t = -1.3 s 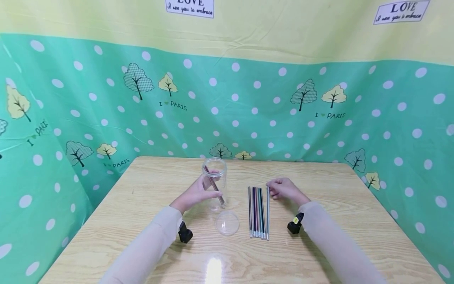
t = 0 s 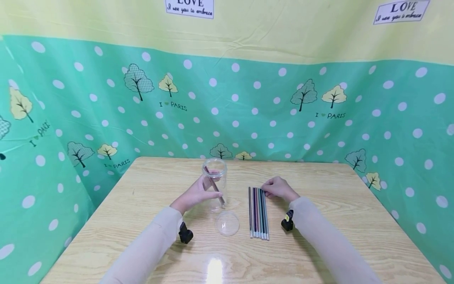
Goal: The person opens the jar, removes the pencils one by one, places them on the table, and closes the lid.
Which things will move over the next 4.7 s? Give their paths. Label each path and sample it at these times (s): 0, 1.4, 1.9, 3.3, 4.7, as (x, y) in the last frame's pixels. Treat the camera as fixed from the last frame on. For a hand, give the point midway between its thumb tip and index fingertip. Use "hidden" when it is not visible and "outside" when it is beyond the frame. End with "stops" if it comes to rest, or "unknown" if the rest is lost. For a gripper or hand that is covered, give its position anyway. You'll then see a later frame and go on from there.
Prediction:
left hand: (217, 184) (216, 183) (217, 181) (216, 174) (216, 174)
right hand: (260, 190) (255, 176) (235, 163) (202, 170) (204, 168)

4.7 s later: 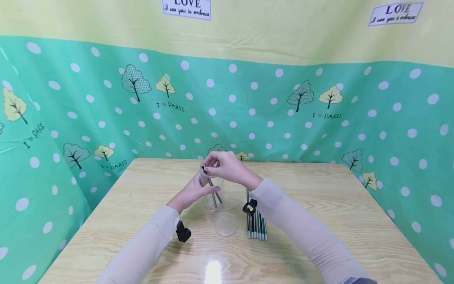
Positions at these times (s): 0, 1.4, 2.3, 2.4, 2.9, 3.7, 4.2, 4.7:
red striped pencil: (212, 189) (221, 162) (232, 153) (234, 153) (242, 152) (249, 154) (264, 166) (271, 180)
right hand: (201, 169) (225, 138) (246, 132) (249, 131) (262, 135) (274, 138) (277, 142) (273, 149)

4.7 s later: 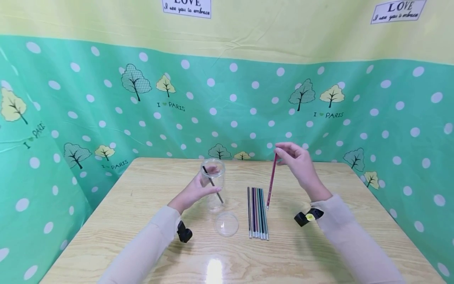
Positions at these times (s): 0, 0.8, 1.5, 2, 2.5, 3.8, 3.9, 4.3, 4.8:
red striped pencil: (272, 180) (269, 208) (268, 212) (266, 213) (265, 212) (269, 217) stops
right hand: (274, 148) (268, 176) (265, 184) (262, 188) (261, 189) (262, 187) (261, 186) (257, 178) (247, 169)

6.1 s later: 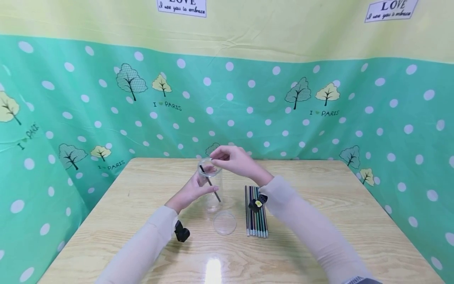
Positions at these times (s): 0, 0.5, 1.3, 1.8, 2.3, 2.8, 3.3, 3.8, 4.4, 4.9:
black striped pencil: (210, 183) (210, 183) (210, 184) (210, 184) (209, 179) (207, 176) (205, 172) (208, 169) (214, 160) (220, 153)
right hand: (209, 161) (199, 164) (198, 167) (197, 169) (198, 168) (198, 166) (201, 160) (208, 150) (219, 140) (226, 135)

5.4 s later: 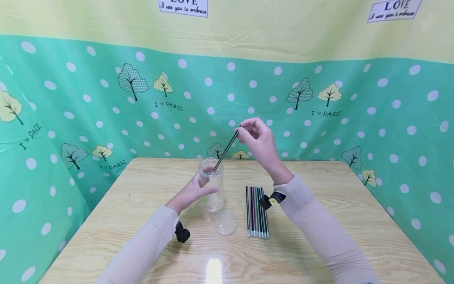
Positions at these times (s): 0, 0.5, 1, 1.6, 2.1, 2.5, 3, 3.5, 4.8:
black striped pencil: (227, 149) (233, 145) (238, 143) (250, 147) (258, 157) (263, 164) (268, 179) (269, 195) (267, 211)
right hand: (237, 127) (244, 123) (253, 120) (257, 123) (257, 127) (260, 134) (264, 149) (266, 165) (263, 187)

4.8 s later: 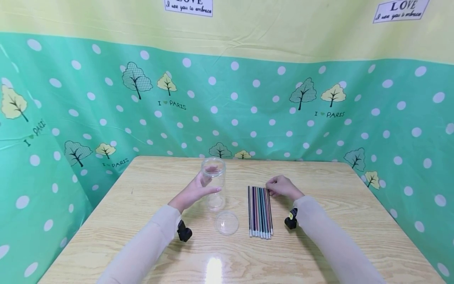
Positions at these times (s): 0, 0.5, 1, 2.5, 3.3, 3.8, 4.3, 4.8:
right hand: (265, 187) (264, 189) (264, 189) (238, 199) (224, 224) (224, 225) (225, 225) (228, 215)

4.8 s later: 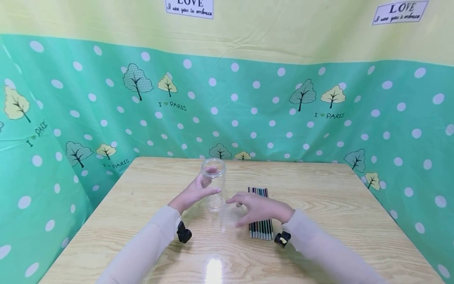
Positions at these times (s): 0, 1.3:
clear round jar lid: (231, 217) (233, 180)
right hand: (228, 216) (231, 182)

